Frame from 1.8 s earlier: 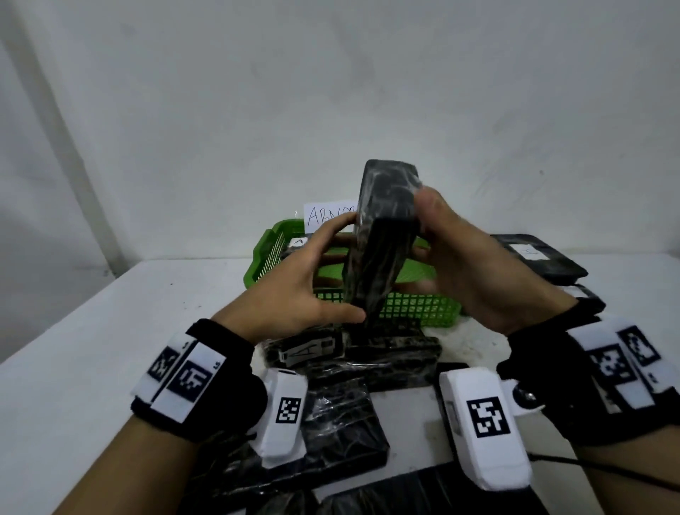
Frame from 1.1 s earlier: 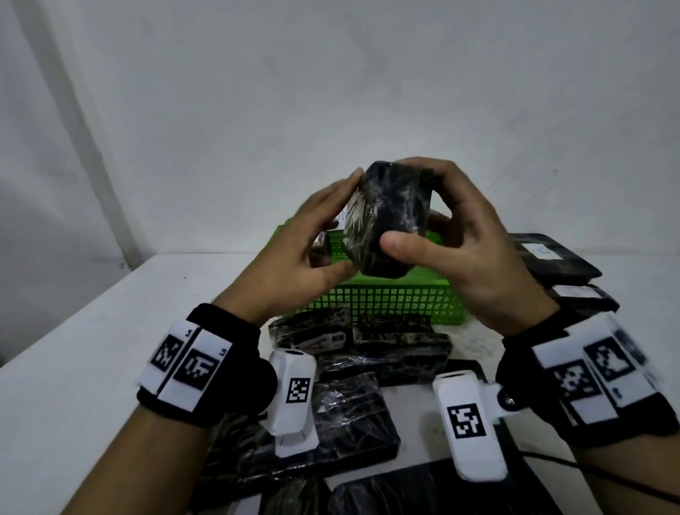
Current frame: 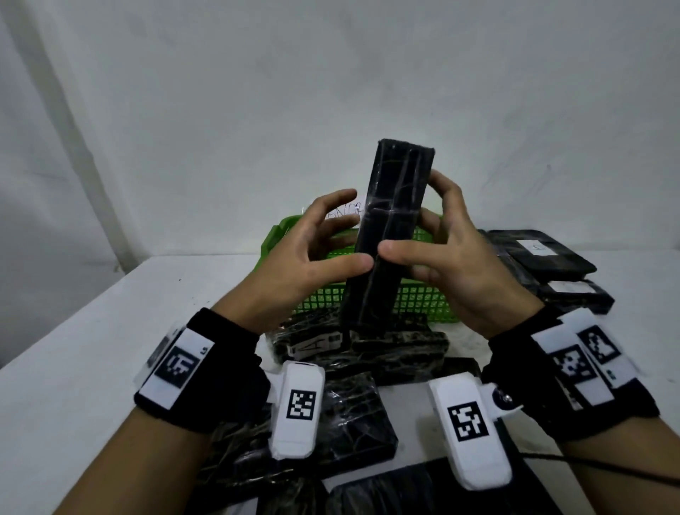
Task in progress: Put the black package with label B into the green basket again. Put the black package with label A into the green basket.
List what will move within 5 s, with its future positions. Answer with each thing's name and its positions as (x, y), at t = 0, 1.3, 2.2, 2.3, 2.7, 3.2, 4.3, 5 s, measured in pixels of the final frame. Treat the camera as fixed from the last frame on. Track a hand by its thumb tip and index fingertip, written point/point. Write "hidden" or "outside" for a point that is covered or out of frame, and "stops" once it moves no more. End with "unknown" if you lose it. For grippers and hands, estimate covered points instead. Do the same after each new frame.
black wrapped box with label B: (389, 234) (385, 214) (470, 225) (499, 243) (635, 286) (608, 320) (490, 318) (490, 318)
long flat black package with label A: (306, 433) (306, 433) (306, 433) (306, 433) hidden hidden (271, 475) (251, 333)
left hand: (371, 261)/(360, 190) (373, 275)/(368, 181) (397, 251)/(374, 221) (425, 248)/(395, 236) (564, 282)/(542, 299) (572, 314)/(538, 338) (275, 427)/(283, 369) (244, 295)/(220, 251)
right hand: (377, 251)/(418, 168) (437, 182)/(412, 166) (466, 281)/(462, 183) (489, 299)/(477, 203) (628, 326)/(600, 260) (565, 345)/(544, 298) (336, 432)/(310, 371) (345, 295)/(349, 251)

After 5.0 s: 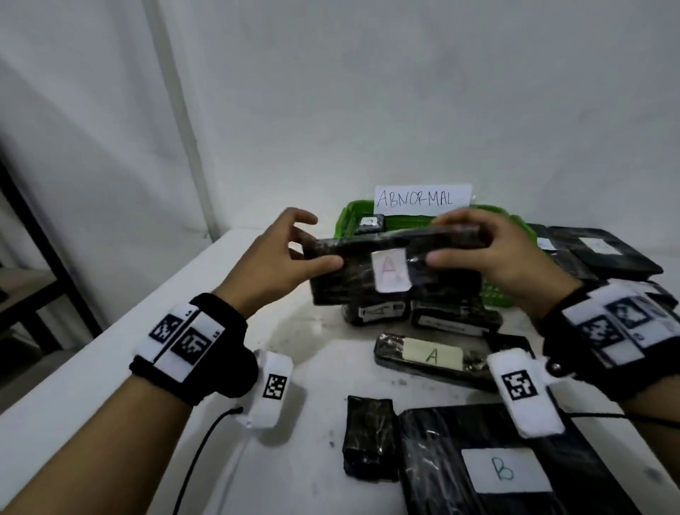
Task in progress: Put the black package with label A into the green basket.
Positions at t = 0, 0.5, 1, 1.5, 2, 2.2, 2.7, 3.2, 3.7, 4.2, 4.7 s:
long flat black package with label A: (395, 268) (445, 184) (468, 199) (462, 205) (459, 206) (460, 197) (471, 198) (450, 209) (453, 202) (457, 201) (460, 217)
left hand: (343, 258)/(323, 222) (395, 178)/(386, 173) (419, 208)/(410, 193) (419, 209)/(402, 198) (410, 199)/(397, 199) (423, 200)/(402, 185) (407, 176)/(402, 188) (419, 212)/(390, 167) (417, 204)/(385, 169) (410, 189)/(387, 198) (416, 212)/(393, 209)
right hand: (426, 263)/(429, 230) (493, 191)/(481, 184) (493, 217)/(487, 194) (481, 211)/(493, 200) (507, 189)/(492, 191) (492, 197)/(498, 182) (503, 191)/(508, 172) (481, 204)/(504, 176) (475, 208)/(515, 171) (486, 201)/(509, 177) (481, 205)/(503, 202)

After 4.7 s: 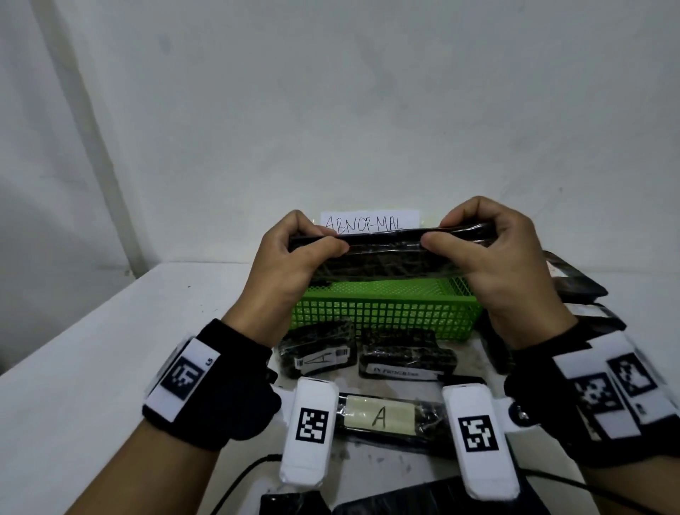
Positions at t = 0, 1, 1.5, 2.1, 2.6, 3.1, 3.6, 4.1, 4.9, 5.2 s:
long flat black package with label A: (391, 253) (402, 247) (404, 246) (410, 235) (407, 253) (391, 246) (418, 238) (412, 202) (372, 248) (373, 242)
left hand: (347, 246)/(320, 243) (359, 270)/(338, 221) (345, 237)/(344, 200) (368, 233)/(378, 198) (377, 240)/(381, 213) (395, 269)/(381, 241) (402, 297)/(400, 238) (402, 287)/(379, 179) (342, 259)/(352, 188) (369, 234)/(365, 225)
right hand: (420, 236)/(443, 232) (430, 251)/(469, 188) (433, 250)/(473, 203) (409, 253)/(409, 184) (399, 258)/(387, 217) (409, 221)/(417, 186) (403, 259)/(420, 215) (447, 182)/(388, 170) (375, 282)/(368, 212) (388, 248)/(368, 235)

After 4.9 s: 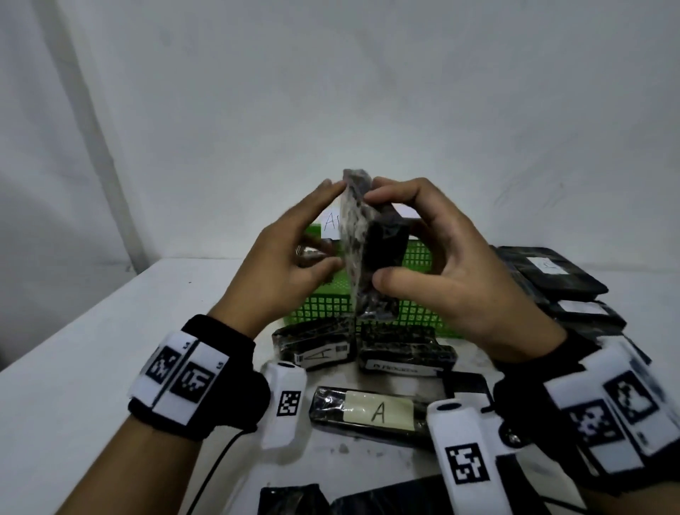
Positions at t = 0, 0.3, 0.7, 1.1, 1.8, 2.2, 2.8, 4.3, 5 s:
long flat black package with label A: (372, 244) (373, 238) (411, 247) (421, 214) (394, 239) (368, 209) (389, 234) (369, 262) (369, 262)
left hand: (342, 255)/(352, 184) (369, 230)/(365, 222) (394, 302)/(396, 231) (398, 282)/(387, 205) (408, 302)/(389, 211) (340, 205)/(351, 192) (255, 180)/(271, 181) (327, 176)/(337, 192) (308, 350)/(293, 320)
right hand: (375, 278)/(367, 208) (388, 244)/(368, 231) (400, 254)/(414, 191) (411, 225)/(425, 163) (398, 244)/(409, 208) (376, 281)/(389, 187) (405, 250)/(391, 216) (392, 230)/(405, 230) (339, 353)/(327, 302)

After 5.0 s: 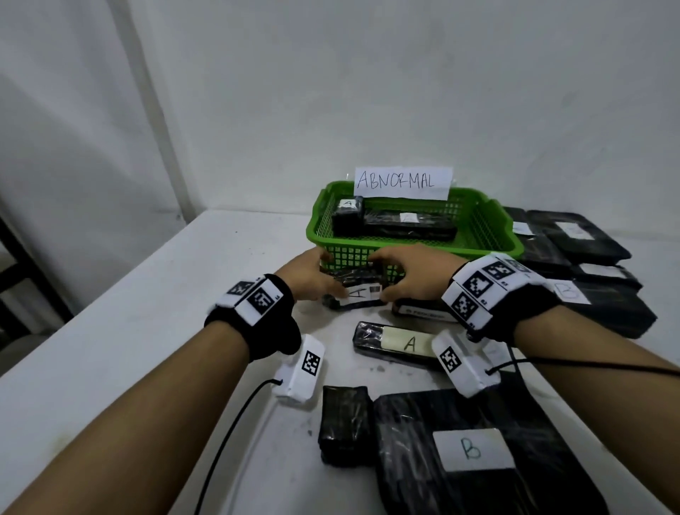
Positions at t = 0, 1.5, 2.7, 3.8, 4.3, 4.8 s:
small rounded black package with label A and barcode: (355, 289) (447, 211) (429, 208) (453, 219) (445, 224) (440, 220)
left hand: (351, 292)/(336, 268) (439, 224)/(433, 221) (434, 230)/(424, 190) (428, 227)/(431, 186) (422, 221)/(431, 192) (419, 233)/(425, 195)
right hand: (377, 296)/(367, 253) (447, 219)/(445, 206) (437, 209)/(437, 201) (450, 221)/(449, 201) (446, 227)/(440, 214) (443, 217)/(428, 210)

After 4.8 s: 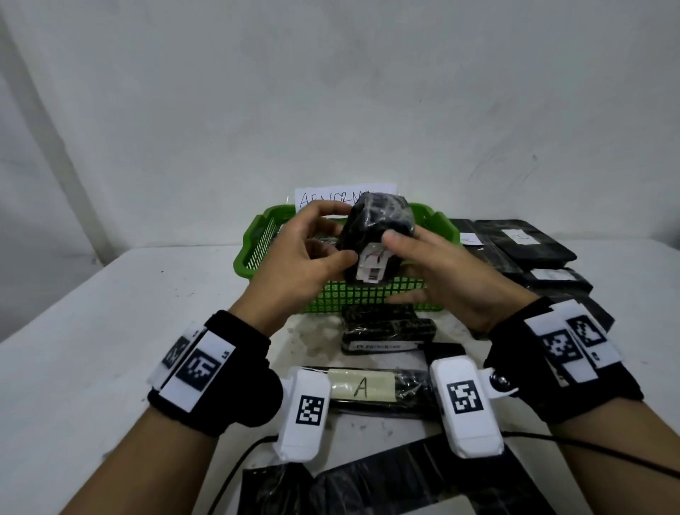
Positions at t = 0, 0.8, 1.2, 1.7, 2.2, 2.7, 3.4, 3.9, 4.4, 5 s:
small rounded black package with label A and barcode: (376, 238) (379, 239) (372, 248) (362, 237) (391, 239) (386, 237) (374, 250) (385, 242) (358, 221) (359, 195)
left hand: (355, 255)/(356, 211) (354, 251)/(358, 224) (344, 206)/(348, 215) (346, 234)/(347, 217) (364, 258)/(366, 219) (358, 263)/(369, 215) (357, 232)/(360, 233) (361, 263)/(359, 225) (334, 251)/(337, 204) (241, 180)/(244, 175)
right hand: (376, 233)/(362, 227) (389, 246)/(387, 207) (373, 261)/(386, 202) (366, 258)/(381, 190) (385, 244)/(399, 212) (406, 215)/(372, 218) (377, 264)/(384, 196) (384, 247)/(400, 208) (376, 236)/(381, 215) (364, 192)/(377, 178)

